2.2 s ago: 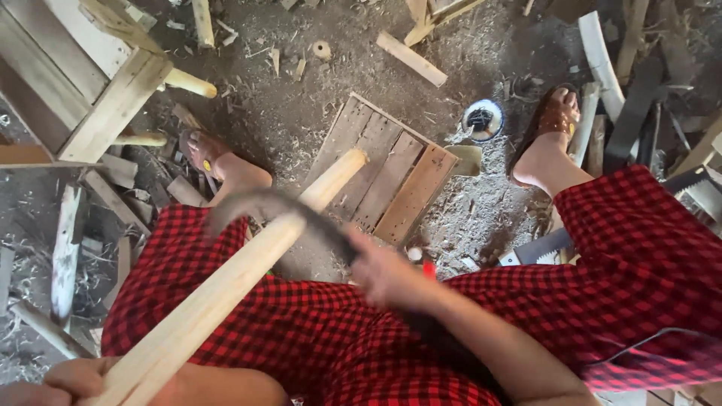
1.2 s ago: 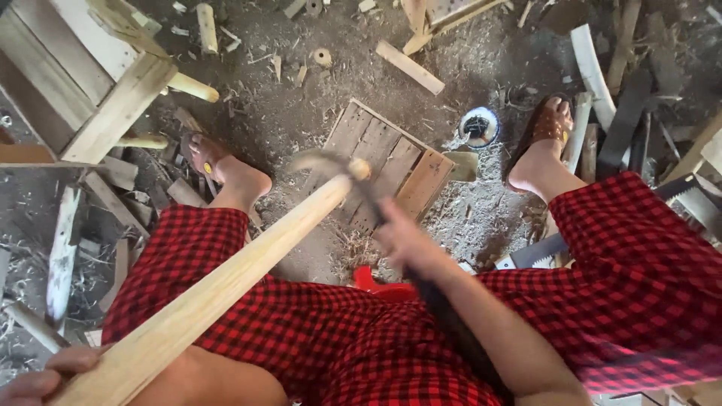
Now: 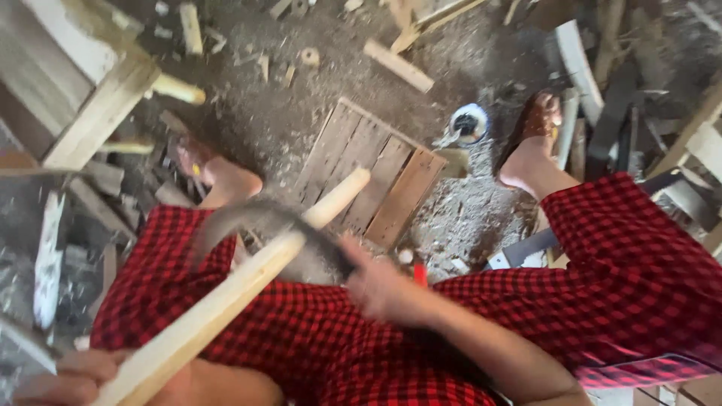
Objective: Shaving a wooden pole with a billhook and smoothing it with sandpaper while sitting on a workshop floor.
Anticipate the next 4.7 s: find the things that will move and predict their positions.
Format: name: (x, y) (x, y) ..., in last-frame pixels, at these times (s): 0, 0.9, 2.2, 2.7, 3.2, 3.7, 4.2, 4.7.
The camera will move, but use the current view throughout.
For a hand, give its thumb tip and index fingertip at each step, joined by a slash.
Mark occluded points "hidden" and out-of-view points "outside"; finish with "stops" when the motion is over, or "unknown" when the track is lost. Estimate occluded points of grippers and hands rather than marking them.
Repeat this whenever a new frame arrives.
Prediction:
pale wooden pole: (203, 318) (215, 307) (201, 321) (200, 324) (193, 329) (201, 327) (196, 325) (195, 317)
dark long-handled billhook: (344, 265) (412, 217) (379, 224) (371, 229) (334, 262) (349, 245) (337, 261) (342, 256)
left hand: (64, 397)/(69, 386) (62, 384)/(83, 386) outside/(101, 384) (120, 402)/(109, 387) (109, 401)/(94, 386) (150, 396)/(132, 376) outside/(140, 365) outside/(111, 359)
right hand: (358, 280)/(333, 238) (397, 210)/(400, 179) (366, 216)/(359, 192) (355, 229)/(348, 206) (339, 270)/(325, 230) (347, 272)/(337, 209) (343, 265)/(322, 230) (351, 277)/(322, 216)

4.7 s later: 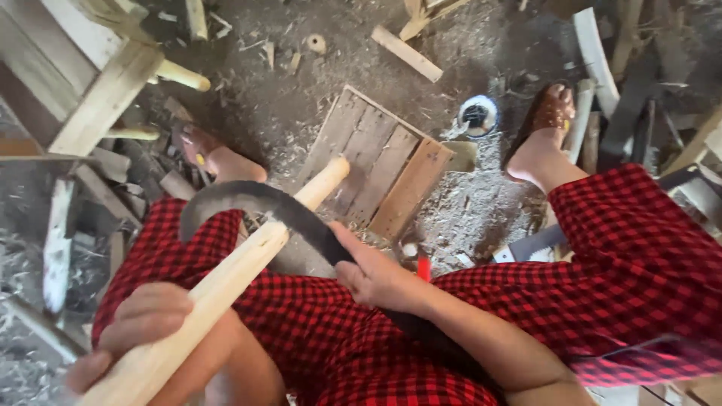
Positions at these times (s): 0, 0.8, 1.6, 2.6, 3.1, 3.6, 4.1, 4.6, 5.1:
pale wooden pole: (192, 318) (145, 305) (132, 297) (102, 229) (157, 201) (178, 189) (210, 171) (92, 251) outside
dark long-handled billhook: (341, 257) (355, 215) (364, 219) (339, 235) (345, 204) (363, 187) (377, 205) (367, 210) (324, 257)
left hand: outside/(108, 360) (109, 358)/(96, 307) (124, 313)/(75, 284) (47, 271)/(49, 219) (83, 205)/(91, 201) unknown
right hand: (350, 278)/(320, 217) (347, 209)/(336, 198) (355, 222)/(344, 198) (336, 231)/(327, 206) (335, 207)/(332, 181) (359, 197)/(356, 166) (369, 214)/(373, 197) (363, 219)/(361, 202) (330, 274)/(314, 232)

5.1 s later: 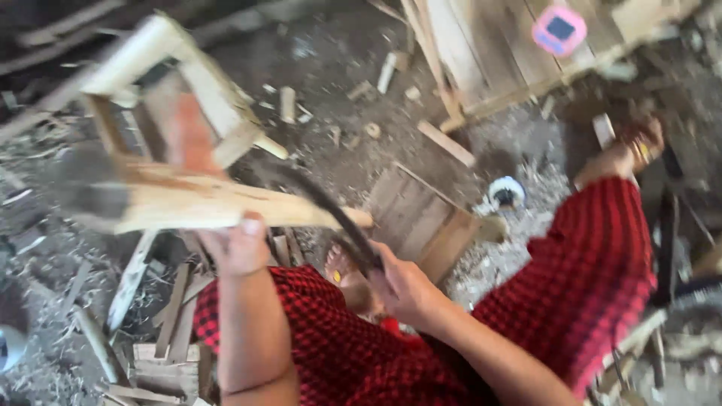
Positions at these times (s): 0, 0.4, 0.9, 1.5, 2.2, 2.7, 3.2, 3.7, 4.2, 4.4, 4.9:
pale wooden pole: (197, 203) (209, 220) (227, 250) (195, 245) (214, 216) (222, 236) (257, 227) (251, 215) (262, 197) (266, 210) (270, 202)
dark long-handled billhook: (372, 265) (378, 269) (398, 277) (393, 265) (407, 262) (401, 251) (381, 275) (380, 273) (378, 264) (394, 253) (388, 273)
left hand: (259, 210)/(191, 142) (204, 263)/(94, 182) (213, 262)/(160, 185) (201, 261)/(104, 223) (262, 216)/(200, 181) (277, 233)/(233, 194) (283, 227)/(254, 170) (269, 226)/(199, 177) (253, 207)/(196, 153) (254, 227)/(192, 186) (268, 216)/(252, 168)
right hand: (375, 279)/(367, 244) (377, 288)/(366, 244) (390, 280)/(390, 268) (387, 268)/(382, 252) (395, 266)/(392, 251) (395, 252)/(394, 231) (382, 273)/(374, 257) (384, 288)/(379, 251) (380, 286)/(380, 241) (386, 265)/(382, 237) (385, 282)/(376, 247)

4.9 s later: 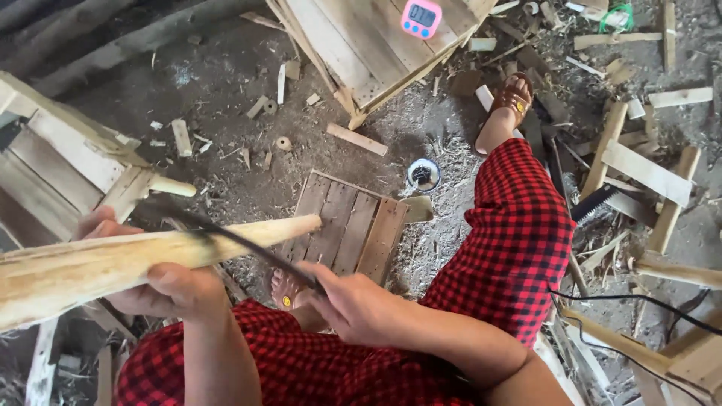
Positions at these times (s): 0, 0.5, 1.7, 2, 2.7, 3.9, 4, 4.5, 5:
pale wooden pole: (141, 257) (142, 241) (147, 237) (139, 237) (109, 219) (85, 278) (85, 311) (78, 345) (73, 359)
dark long-handled billhook: (316, 286) (326, 267) (328, 262) (338, 250) (335, 243) (352, 252) (343, 265) (347, 261) (309, 287)
left hand: (144, 273)/(106, 227) (223, 222)/(165, 212) (195, 231)/(176, 209) (186, 227)/(157, 199) (198, 228)/(179, 191) (168, 271)/(118, 238) (144, 293)/(73, 265) (63, 363)/outside (43, 377)/outside
right hand: (315, 297)/(298, 264) (323, 275)/(314, 250) (327, 271)/(316, 247) (329, 254)/(325, 244) (344, 253)/(345, 249) (336, 255)/(344, 229) (334, 271)/(335, 243) (341, 270)/(335, 248) (322, 302)/(302, 273)

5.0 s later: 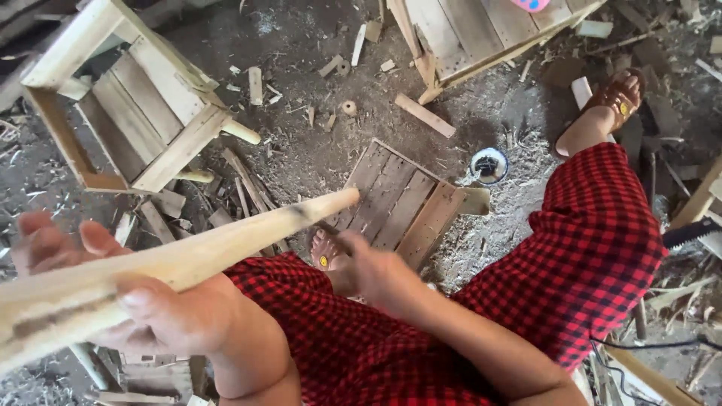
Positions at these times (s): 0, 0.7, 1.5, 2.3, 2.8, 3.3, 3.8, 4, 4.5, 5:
pale wooden pole: (152, 271) (161, 258) (194, 256) (204, 176) (196, 179) (200, 159) (199, 158) (200, 157) (197, 151) (196, 148)
dark long-handled billhook: (350, 253) (385, 238) (336, 289) (381, 235) (379, 218) (376, 219) (387, 215) (384, 214) (377, 215) (377, 215)
left hand: (125, 281)/(56, 255) (140, 271)/(70, 246) (113, 346)/(116, 245) (284, 160)/(267, 164) (283, 144)/(262, 157) (284, 129)/(255, 144) (269, 142)/(235, 143) (264, 143)/(228, 142) (255, 140)/(237, 141) (270, 129)/(241, 140)
right hand: (360, 270)/(344, 238) (377, 242)/(374, 224) (346, 292)/(328, 263) (373, 244)/(369, 215) (376, 227)/(368, 201) (373, 223)/(370, 202) (381, 223)/(378, 203) (381, 227)/(371, 202) stops

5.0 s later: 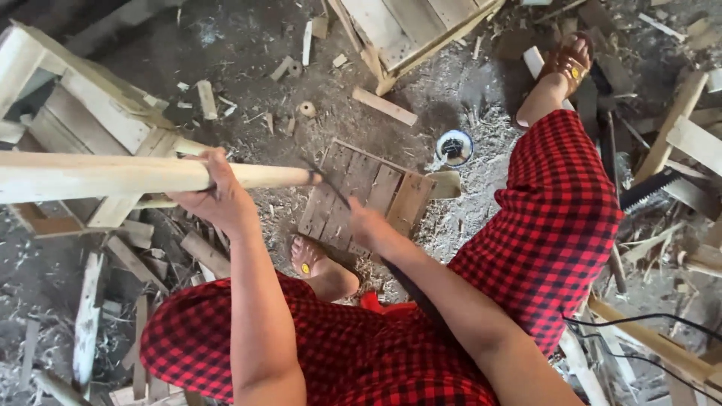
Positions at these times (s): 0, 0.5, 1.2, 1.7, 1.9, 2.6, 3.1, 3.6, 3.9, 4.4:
pale wooden pole: (141, 176) (138, 178) (146, 160) (154, 164) (152, 161) (165, 146) (154, 148) (145, 156) (149, 153) (151, 129)
left hand: (221, 144)/(192, 160) (212, 150)/(188, 159) (228, 151)/(210, 138) (242, 150)/(233, 149) (229, 145)/(220, 142) (247, 143)/(191, 139) (268, 136)/(241, 140) (258, 144)/(247, 159) (264, 139)/(240, 151) (280, 140)/(267, 151)
right hand: (356, 223)/(348, 201) (357, 219)/(356, 210) (346, 232)/(341, 206) (351, 225)/(351, 209) (352, 229)/(345, 201) (353, 225)/(353, 206) (353, 221)/(352, 208) (365, 230)/(365, 220) (357, 204)/(358, 217) (355, 212)/(356, 209)

